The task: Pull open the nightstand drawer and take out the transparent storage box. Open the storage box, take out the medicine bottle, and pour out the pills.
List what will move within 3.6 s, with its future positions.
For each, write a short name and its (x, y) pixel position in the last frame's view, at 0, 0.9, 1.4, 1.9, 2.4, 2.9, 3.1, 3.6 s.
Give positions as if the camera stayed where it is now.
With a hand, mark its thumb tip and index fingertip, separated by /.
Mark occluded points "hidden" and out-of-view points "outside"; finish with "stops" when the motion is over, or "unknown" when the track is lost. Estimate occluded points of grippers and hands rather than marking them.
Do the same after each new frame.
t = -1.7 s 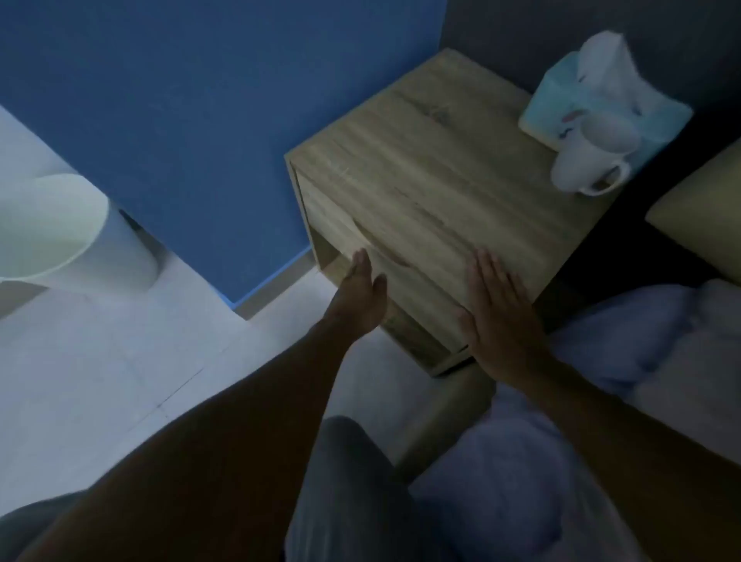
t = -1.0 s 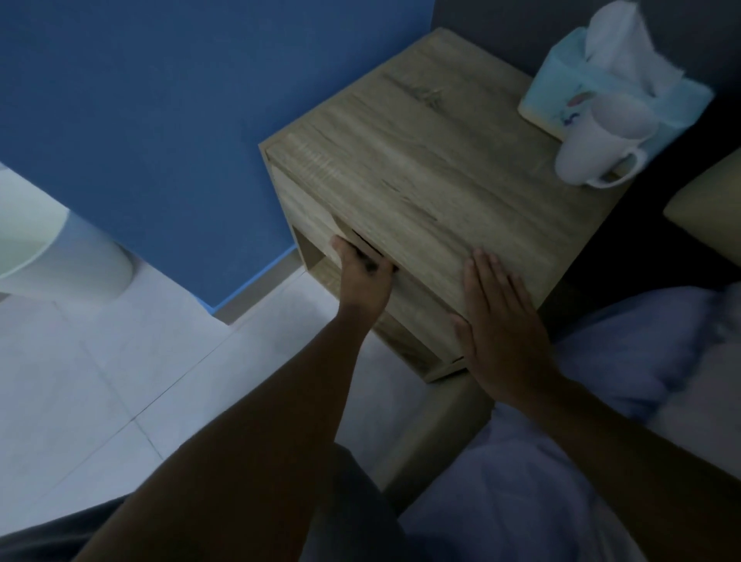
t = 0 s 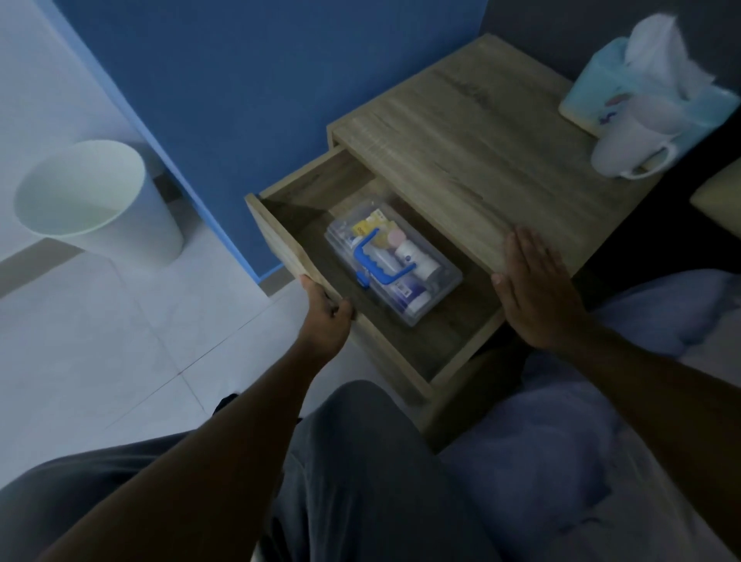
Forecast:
wooden nightstand drawer: (347, 295) (379, 295) stops
transparent storage box with blue handle: (391, 262) (391, 262) (387, 269) (386, 220) (439, 115) (420, 105) (421, 103) (415, 87)
left hand: (353, 296)/(308, 267) (352, 241)/(340, 199) (342, 237)/(334, 229) (314, 153)/(312, 167) (374, 50)/(355, 50) (362, 51)/(356, 66) (361, 58)/(344, 52) (395, 108)/(385, 126)
right hand: (499, 275)/(513, 235) (405, 291)/(438, 254) (416, 286)/(461, 269) (430, 245)/(468, 217) (482, 131)/(505, 126) (466, 105)/(490, 108) (467, 104)/(485, 103) (449, 121)/(475, 78)

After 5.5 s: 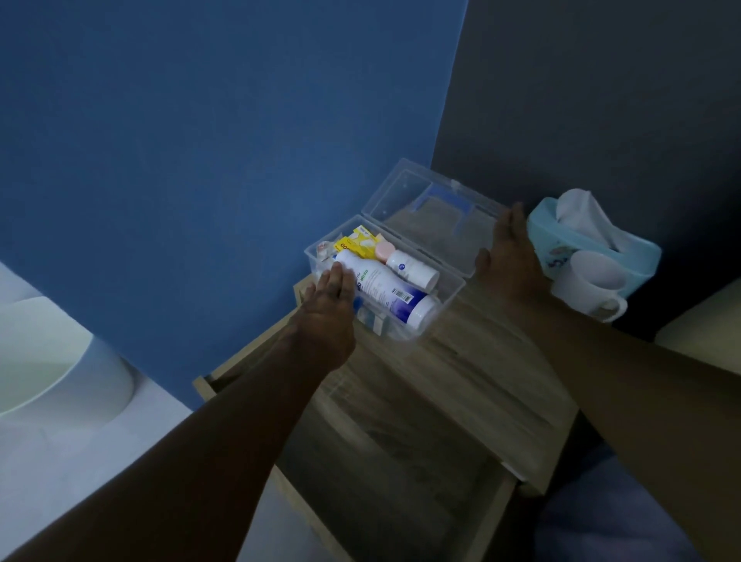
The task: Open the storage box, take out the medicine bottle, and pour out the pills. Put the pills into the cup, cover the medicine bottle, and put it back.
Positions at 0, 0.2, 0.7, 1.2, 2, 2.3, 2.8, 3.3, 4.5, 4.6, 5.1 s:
small clear pill container: hidden hidden hidden hidden (518, 283) (519, 300) (521, 326) (522, 350) (498, 339) (498, 342) (509, 345)
round pink cap: (384, 249) (384, 249) (386, 248) (391, 239) (494, 262) (531, 287) (527, 314) (518, 329) (546, 365) (547, 366) (552, 371)
left hand: (339, 325)/(347, 263) (339, 324)/(348, 260) (343, 319)/(345, 259) (341, 321)/(346, 262) (500, 258)/(550, 273) (538, 287)/(584, 311) (515, 317)/(555, 332) (496, 325)/(544, 340) (509, 337)/(498, 326) (507, 338)/(497, 329) (518, 351)/(502, 327)
right hand: (488, 251)/(508, 211) (484, 263)/(500, 227) (383, 246)/(376, 239) (384, 247)/(386, 239) (532, 267)/(517, 258) (582, 296)/(575, 298) (547, 333)/(545, 317) (537, 353)/(507, 331) (542, 375)/(550, 356) (544, 381)/(553, 357) (543, 381)/(555, 345)

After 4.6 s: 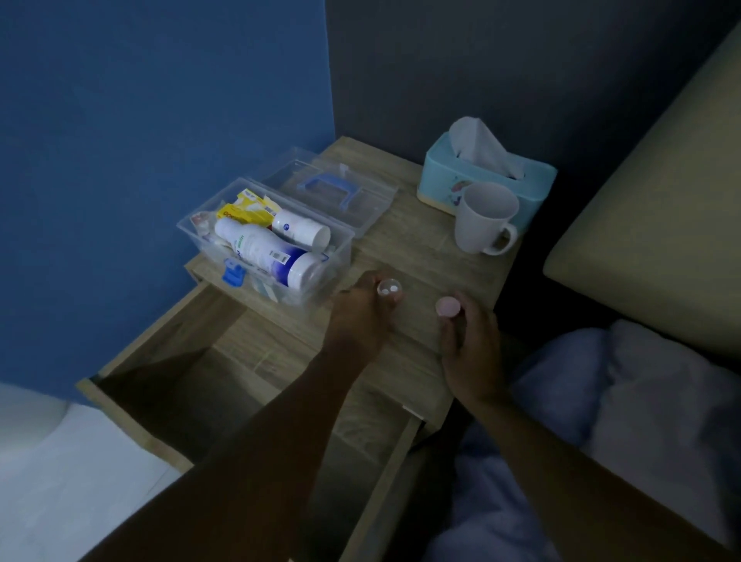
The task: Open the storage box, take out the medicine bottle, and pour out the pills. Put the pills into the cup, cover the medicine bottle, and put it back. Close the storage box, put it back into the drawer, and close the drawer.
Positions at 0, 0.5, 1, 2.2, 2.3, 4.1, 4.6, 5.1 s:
transparent storage box with blue handle: (269, 243) (269, 243) (269, 243) (269, 243) (269, 243) (269, 243) (283, 240) (259, 238)
small clear pill container: (390, 290) (405, 292) stops
white mug: (485, 218) (485, 218) (485, 218) (485, 217) (482, 217) (447, 245) stops
left hand: (397, 284)/(393, 277) (415, 296)/(402, 275) (394, 339)/(373, 299) (394, 341)/(376, 300) (395, 342)/(376, 300) (298, 352)/(297, 326) (241, 284)/(218, 235) (243, 286)/(220, 238)
right hand: (444, 321)/(453, 296) (443, 321)/(452, 284) (435, 317)/(456, 281) (466, 215)/(508, 207) (464, 217)/(503, 207) (367, 238)/(362, 224) (371, 189)/(380, 206) (312, 158)/(325, 151)

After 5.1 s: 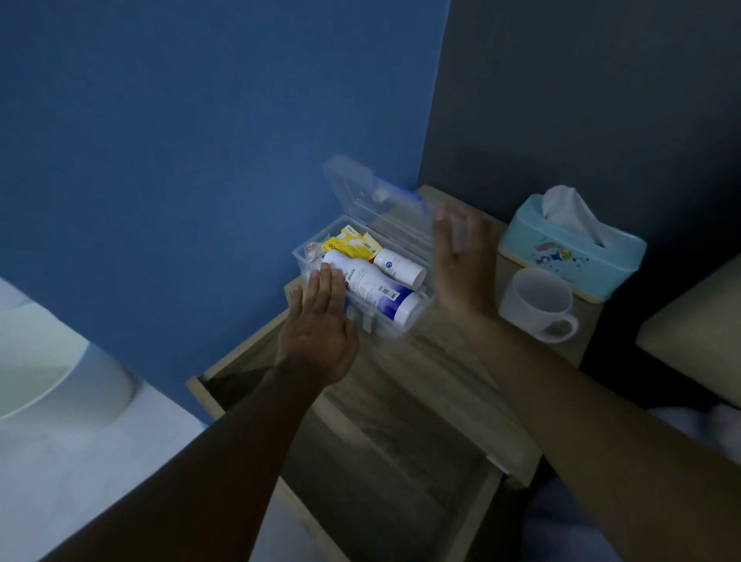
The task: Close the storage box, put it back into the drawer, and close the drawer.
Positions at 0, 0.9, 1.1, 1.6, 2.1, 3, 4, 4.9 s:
transparent storage box with blue handle: (370, 273) (369, 269) (368, 269) (368, 268) (370, 269) (372, 278) (348, 433) (360, 425)
left hand: (352, 315)/(336, 269) (342, 311)/(330, 304) (338, 303)/(330, 292) unknown
right hand: (441, 214)/(447, 207) (387, 315)/(392, 288) (388, 315)/(392, 287) (389, 316)/(391, 289) (392, 317)/(388, 287) (396, 290)/(422, 270) (404, 470)/(410, 454) (402, 456)/(407, 437)

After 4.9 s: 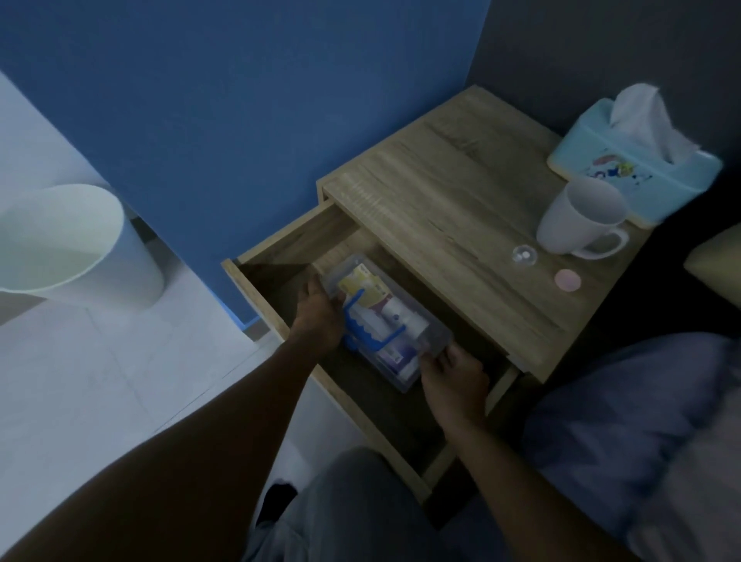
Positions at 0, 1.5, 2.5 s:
wooden nightstand drawer: (359, 377) (378, 317) (409, 290)
transparent storage box with blue handle: (384, 321) (414, 292) hidden
left hand: (340, 292)/(326, 271) (381, 327)/(343, 286) (418, 300)/(396, 263)
right hand: (424, 349)/(430, 335) (507, 347)/(508, 310) (509, 346)/(507, 310)

